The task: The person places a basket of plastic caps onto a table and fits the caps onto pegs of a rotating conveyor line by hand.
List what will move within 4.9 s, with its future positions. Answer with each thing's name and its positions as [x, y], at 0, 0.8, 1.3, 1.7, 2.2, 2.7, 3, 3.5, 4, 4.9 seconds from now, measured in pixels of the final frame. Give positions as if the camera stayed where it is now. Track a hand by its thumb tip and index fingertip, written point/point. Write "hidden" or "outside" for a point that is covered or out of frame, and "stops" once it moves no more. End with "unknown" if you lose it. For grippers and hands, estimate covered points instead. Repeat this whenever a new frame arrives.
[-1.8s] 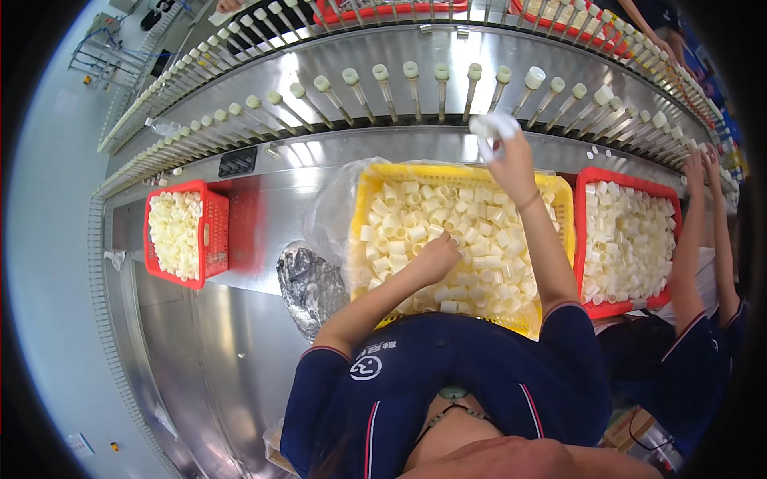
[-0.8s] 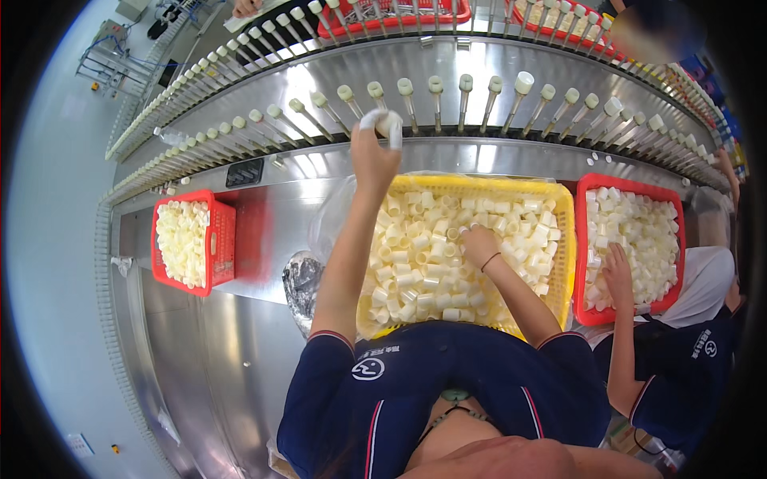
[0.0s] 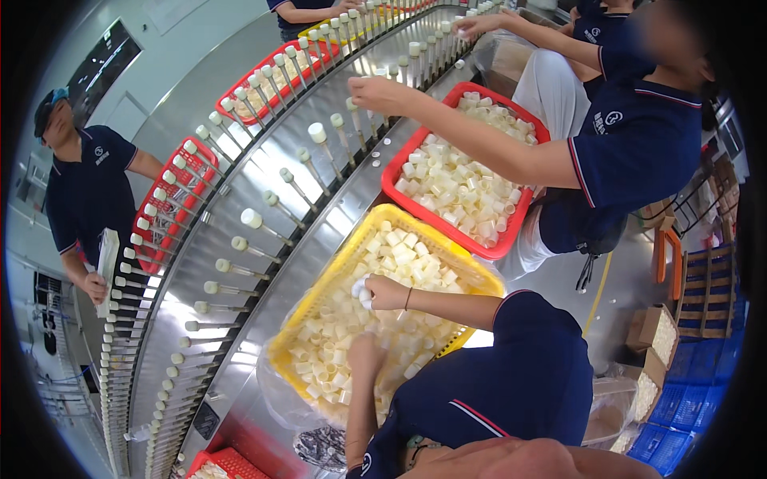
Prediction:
yellow plastic basket of caps: [378, 311] [378, 311] [378, 311] [378, 311] [378, 311] [378, 311] [378, 311] [368, 326] [364, 330] [349, 350]
white plastic cap: [363, 291] [297, 262] [237, 223] hidden hidden hidden hidden hidden hidden hidden
white plastic cap: hidden hidden [332, 352] [203, 291] hidden hidden hidden hidden hidden hidden
white plastic cap: hidden hidden hidden hidden hidden [267, 245] [242, 202] hidden hidden hidden
white plastic cap: hidden hidden hidden hidden hidden hidden [316, 361] [211, 299] [228, 202] hidden
left hand: [382, 340]/[370, 330] [384, 351]/[376, 337] [341, 345]/[332, 344] [209, 286]/[202, 285] [335, 319]/[326, 313] [340, 311]/[333, 308] [323, 351]/[311, 348] [223, 296]/[206, 293] [241, 199]/[228, 190] [331, 121]/[321, 115]
right hand: [363, 303]/[354, 294] [296, 273]/[288, 256] [244, 232]/[223, 212] [286, 218]/[277, 195] [348, 300]/[341, 298] [264, 255]/[259, 244] [246, 215]/[240, 201] [467, 277]/[470, 265] [459, 287]/[462, 274] [441, 322]/[440, 297]

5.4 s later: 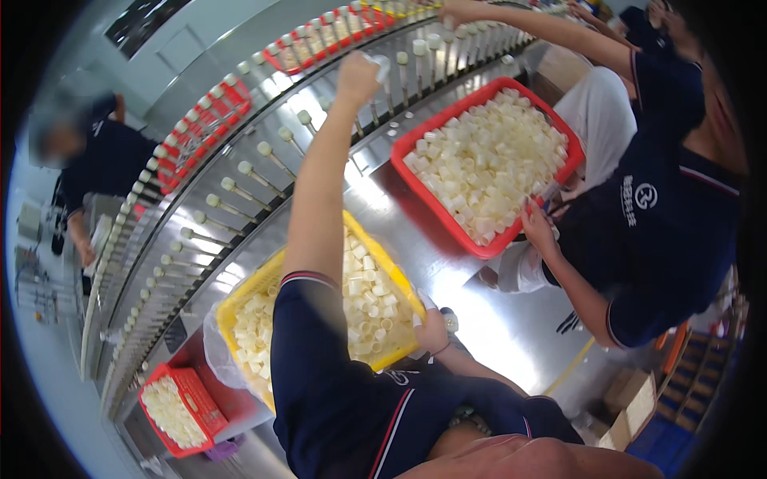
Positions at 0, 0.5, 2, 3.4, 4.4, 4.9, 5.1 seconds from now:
white plastic cap: hidden hidden [350, 253] [329, 235] [297, 114] [341, 97] [364, 87]
white plastic cap: hidden hidden hidden [269, 304] [300, 278] [323, 282] [315, 293]
left hand: [377, 74]/[372, 66] [361, 224]/[357, 208] [267, 172]/[260, 165] [276, 304]/[271, 295] [309, 275]/[300, 268] [331, 283]/[322, 276] [323, 291]/[316, 283]
right hand: [419, 316]/[422, 293] [423, 316]/[428, 294] [344, 256]/[342, 246] [332, 247]/[325, 240] [290, 123]/[300, 112] [329, 101]/[340, 91] [348, 96]/[360, 86]

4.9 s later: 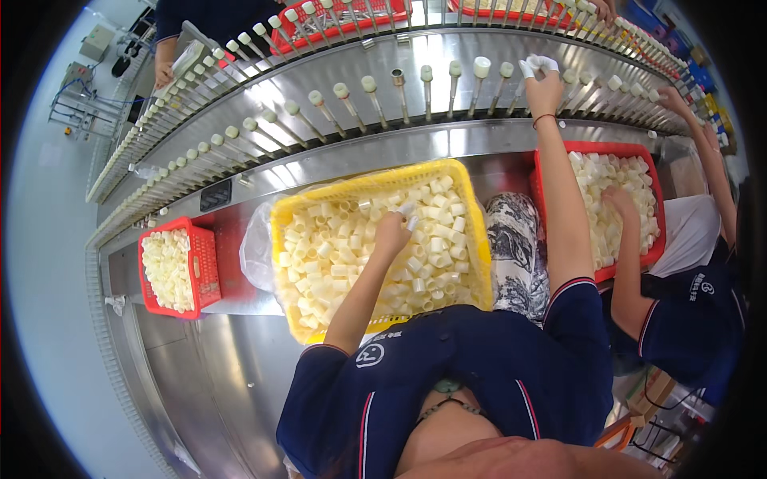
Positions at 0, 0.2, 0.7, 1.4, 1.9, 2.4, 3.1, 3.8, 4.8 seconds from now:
white plastic cap: [536, 67] [557, 74] hidden hidden hidden hidden hidden hidden hidden
white plastic cap: [407, 217] [397, 223] [349, 117] hidden hidden hidden hidden hidden hidden
white plastic cap: hidden hidden hidden hidden hidden [427, 192] [442, 62] hidden hidden
white plastic cap: hidden hidden hidden hidden hidden [372, 200] [346, 84] [386, 78] [362, 76]
left hand: [415, 222]/[409, 210] [407, 225]/[403, 214] [362, 117]/[354, 109] [420, 231]/[414, 220] [423, 233]/[422, 223] [384, 206]/[377, 188] [348, 90]/[340, 76] [392, 83]/[390, 67] [374, 84]/[366, 72]
right hand: [524, 63]/[536, 62] [540, 71]/[552, 70] [444, 206]/[441, 199] [414, 96]/[419, 70] [423, 114]/[425, 101] [428, 197]/[421, 182] [430, 75]/[432, 51] [420, 206]/[418, 197] [422, 179]/[423, 169]

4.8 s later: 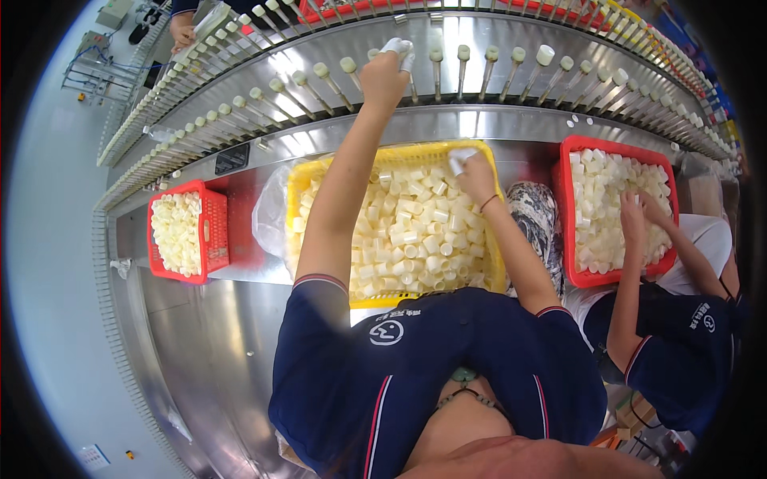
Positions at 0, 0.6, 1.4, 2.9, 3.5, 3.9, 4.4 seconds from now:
white plastic cap: [459, 160] [457, 118] [452, 124] [405, 54] hidden hidden hidden
left hand: [413, 62]/[405, 49] [413, 198]/[408, 191] [362, 149]/[352, 137] [430, 228]/[432, 215] stops
right hand: [452, 164]/[454, 154] [449, 118]/[453, 98] [440, 137]/[451, 129] [401, 56]/[400, 46] unknown

